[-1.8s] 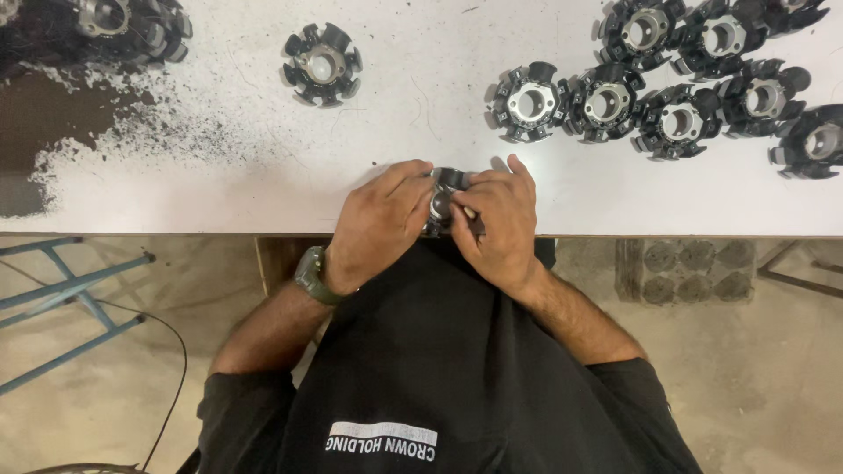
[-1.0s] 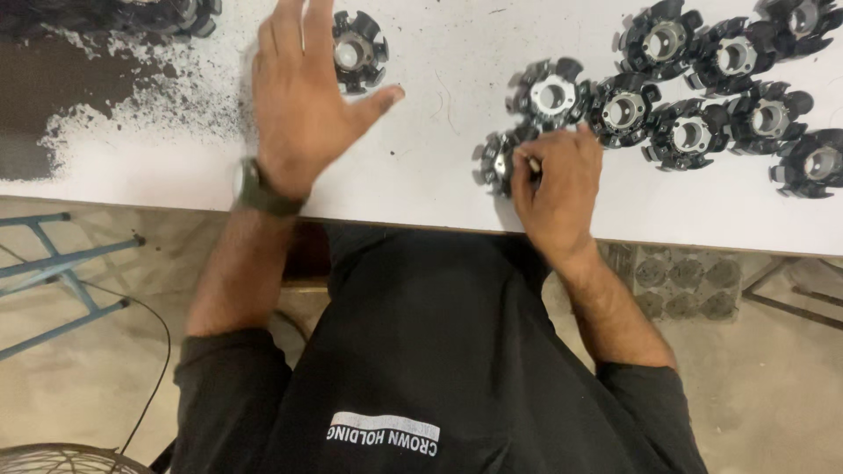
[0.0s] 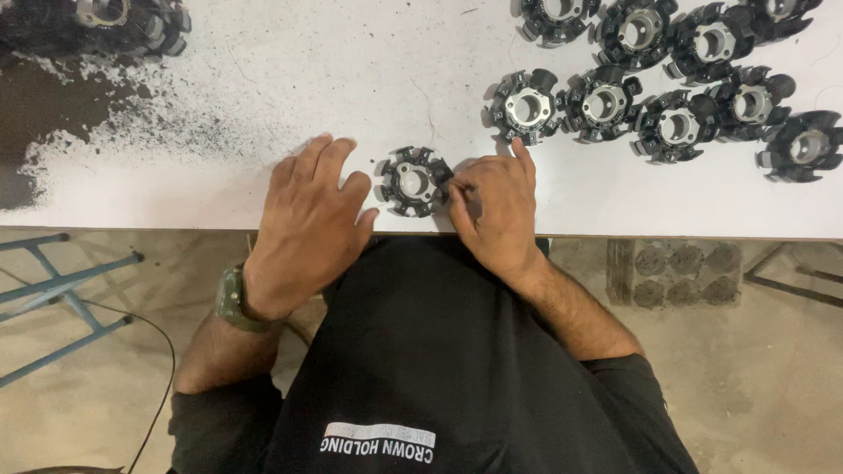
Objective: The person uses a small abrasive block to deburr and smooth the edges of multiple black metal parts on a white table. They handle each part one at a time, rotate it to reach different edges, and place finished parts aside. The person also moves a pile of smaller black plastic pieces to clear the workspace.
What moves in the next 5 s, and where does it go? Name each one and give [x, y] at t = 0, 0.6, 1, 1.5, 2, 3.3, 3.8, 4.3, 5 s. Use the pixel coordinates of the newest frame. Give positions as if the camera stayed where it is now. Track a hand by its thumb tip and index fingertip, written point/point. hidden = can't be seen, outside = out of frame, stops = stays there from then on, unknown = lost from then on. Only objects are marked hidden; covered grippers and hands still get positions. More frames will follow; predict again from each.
small abrasive block: [464, 192] [446, 205] [442, 205] [441, 208] [448, 201] [455, 213] [450, 204] [542, 115] [504, 197]
black lobed metal part with silver hub: [414, 182] [411, 186] [408, 187] [408, 187] [409, 187] [432, 203] [435, 202] [515, 123] [544, 102]
black lobed metal part with silver hub: hidden hidden hidden hidden hidden hidden hidden [119, 23] [393, 192]
left hand: [372, 208]/[360, 192] [415, 191]/[413, 179] [413, 190]/[405, 184] [407, 189]/[401, 187] [412, 188]/[402, 166] [415, 194]/[415, 183] [423, 203]/[423, 191] [183, 34]/outside [413, 229]/[403, 132]
right hand: [457, 190]/[461, 181] [439, 200]/[441, 190] [434, 199]/[437, 190] [432, 199]/[431, 193] [441, 193]/[445, 184] [444, 208]/[446, 198] [451, 203]/[450, 197] [529, 111]/[536, 105] [507, 207]/[520, 202]

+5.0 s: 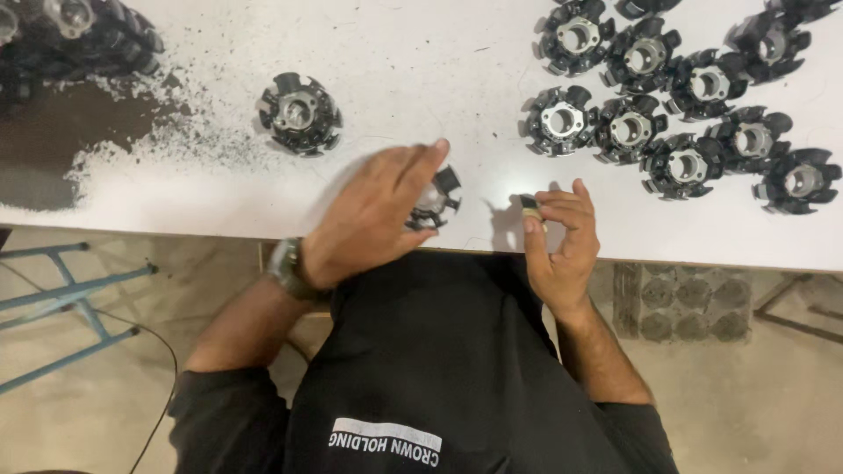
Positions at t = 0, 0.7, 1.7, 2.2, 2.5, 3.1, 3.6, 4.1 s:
small abrasive block: [529, 207] [483, 223] [489, 224] [484, 226] [497, 219] [509, 227] [509, 222] [500, 234]
black lobed metal part with silver hub: [427, 198] [452, 205] [455, 204] [457, 206] [473, 214] [478, 214] stops
left hand: [442, 234]/[441, 142] [454, 205]/[453, 193] [456, 204]/[454, 197] [457, 208]/[457, 202] [418, 193]/[407, 181] [472, 204]/[468, 191] stops
right hand: [533, 216]/[546, 212] [478, 220]/[484, 211] [479, 218]/[488, 210] [477, 222]/[478, 214] [491, 218]/[501, 216] [498, 221]/[506, 214] [499, 218]/[507, 210] [491, 226]/[498, 223]

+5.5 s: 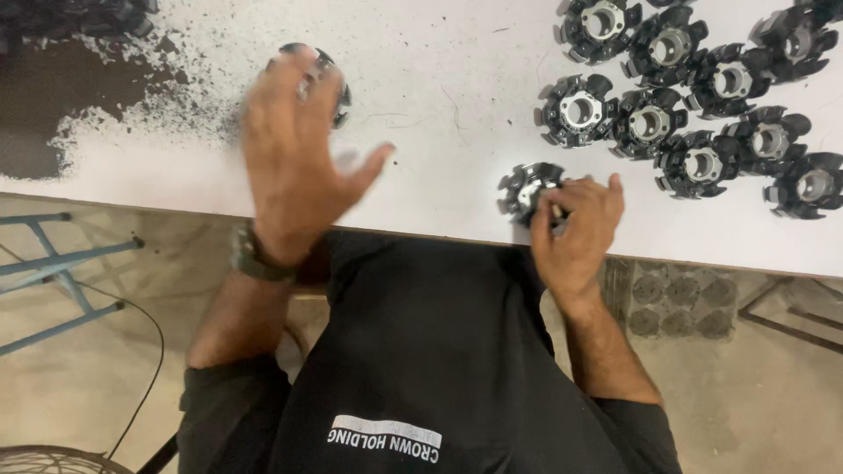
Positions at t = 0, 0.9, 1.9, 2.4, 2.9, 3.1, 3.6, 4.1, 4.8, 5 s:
small abrasive block: [555, 211] [497, 225] [477, 225] [484, 223] [479, 225] [497, 213] [489, 215] [486, 209] [481, 228] [476, 226]
black lobed metal part with silver hub: [533, 194] [587, 158] stops
black lobed metal part with silver hub: [307, 86] [453, 196] [449, 201] [449, 202] [451, 203] [453, 203] [453, 204] [458, 205] stops
left hand: [381, 147]/[335, 83] [458, 210]/[458, 184] [446, 211]/[446, 200] [450, 205]/[446, 198] [445, 204]/[437, 196] [446, 210]/[439, 188] [447, 196]/[451, 182] [452, 198]/[456, 185] [440, 207]/[444, 198] [440, 210]/[442, 203]
right hand: [541, 199]/[552, 193] [491, 220]/[502, 216] [466, 219]/[474, 208] [475, 219]/[481, 212] [475, 220]/[478, 212] [487, 210]/[495, 205] [477, 209]/[485, 203] [476, 205]/[485, 199] [471, 223]/[479, 218] [468, 221]/[473, 214]

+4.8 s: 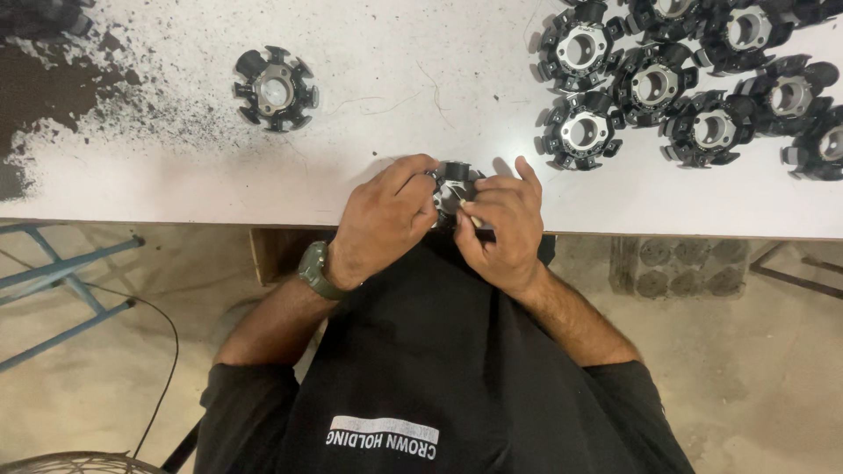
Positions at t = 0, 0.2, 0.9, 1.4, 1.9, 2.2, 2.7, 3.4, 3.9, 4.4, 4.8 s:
small abrasive block: [472, 215] [466, 212] [623, 101] [451, 157] [468, 193] [470, 200] [463, 206] [463, 202] [464, 199] [464, 204] [487, 201]
black lobed metal part with silver hub: [449, 195] [450, 194] [597, 102] [608, 100] stops
black lobed metal part with silver hub: [274, 90] [274, 90] [362, 124] [412, 164] [425, 179] [429, 179] stops
left hand: [426, 194]/[429, 186] [427, 197]/[427, 191] [375, 166]/[357, 66] [429, 175]/[409, 165] [371, 199]/[360, 193] [427, 195]/[425, 177] [425, 184]/[425, 172] [427, 181]/[422, 178] [427, 183]/[424, 178] [425, 182]/[424, 177] [417, 180]/[408, 172]
right hand: [461, 209]/[468, 205] [458, 206]/[461, 200] [615, 102]/[628, 96] [449, 163]/[458, 151] [458, 186]/[471, 177] [460, 194]/[469, 184] [452, 197]/[459, 187] [455, 196]/[461, 186] [454, 195]/[457, 185] [453, 196]/[458, 186] [478, 192]/[482, 185]

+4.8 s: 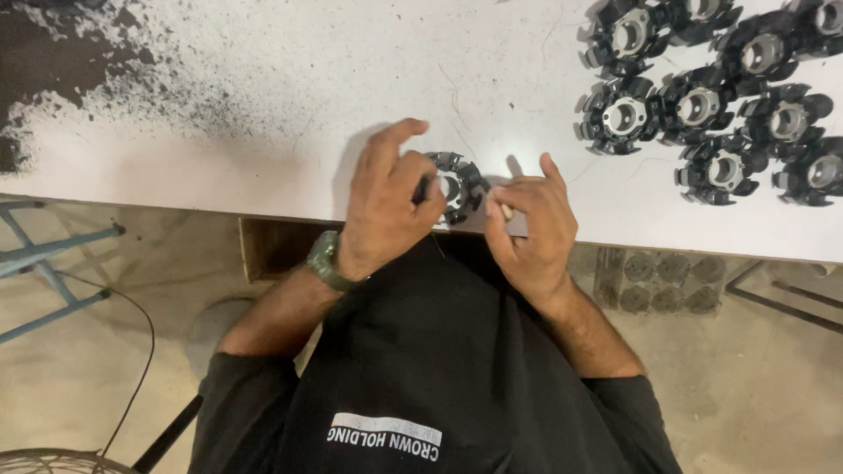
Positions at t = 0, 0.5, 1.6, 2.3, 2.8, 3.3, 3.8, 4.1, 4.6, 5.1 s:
small abrasive block: [502, 207] [492, 202] [474, 209] [474, 216] [489, 208] [591, 173] [623, 111] [636, 108] [490, 205] [484, 213]
black lobed metal part with silver hub: [448, 187] [453, 187] [454, 194] [454, 195] [465, 197] [564, 168] [597, 112] [665, 79] stops
black lobed metal part with silver hub: hidden hidden outside outside outside outside [450, 186] [450, 182] [458, 188] [455, 189]
left hand: [434, 181]/[427, 173] [442, 178]/[439, 162] [438, 184]/[440, 168] [428, 190]/[429, 183] [412, 168]/[407, 158] outside [478, 213]/[461, 139] [447, 187]/[458, 165] [450, 189]/[449, 169] [452, 189]/[451, 171]
right hand: [492, 197]/[498, 190] [480, 195]/[493, 193] [462, 203]/[471, 200] [460, 203]/[470, 200] [479, 201]/[486, 196] [577, 165]/[592, 163] [614, 101]/[625, 100] [632, 100]/[645, 101] [479, 198]/[494, 190] [474, 206]/[483, 197]

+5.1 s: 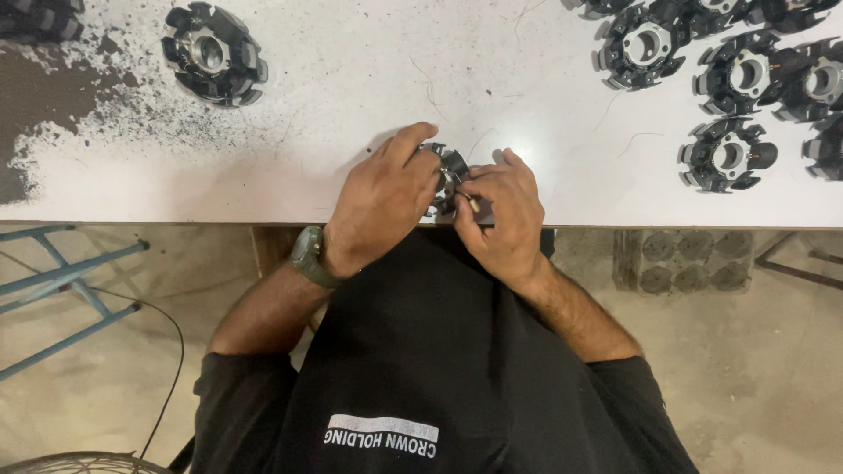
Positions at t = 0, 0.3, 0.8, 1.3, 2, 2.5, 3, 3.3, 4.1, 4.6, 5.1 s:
small abrasive block: [472, 203] [470, 203] [468, 196] [473, 199] [478, 192] [478, 190] [467, 195] [466, 201] [475, 196] [612, 117] [480, 195]
black lobed metal part with silver hub: [435, 180] [436, 179] [436, 178] [438, 177] [434, 177] [435, 176] [446, 179] [446, 181] [454, 181] [586, 112] [595, 115]
black lobed metal part with silver hub: [211, 53] [211, 53] [211, 53] [211, 53] [211, 53] [211, 53] [211, 53] [211, 53] [211, 53] [308, 94] [438, 173]
left hand: [436, 181]/[432, 163] [436, 184]/[432, 166] [441, 185]/[437, 173] [434, 180]/[433, 175] [420, 165]/[422, 150] [420, 168]/[424, 158] [428, 170]/[428, 158] [421, 177]/[421, 167] [413, 175]/[413, 163] [351, 121]/[282, 27] [442, 183]/[435, 156]
right hand: [461, 196]/[468, 186] [459, 194]/[466, 186] [460, 188]/[465, 179] [460, 192]/[465, 181] [466, 181]/[477, 174] [465, 181]/[475, 174] [456, 187]/[461, 181] [456, 190]/[461, 186] [468, 188]/[468, 182] [600, 113]/[615, 107] [473, 193]/[483, 182]

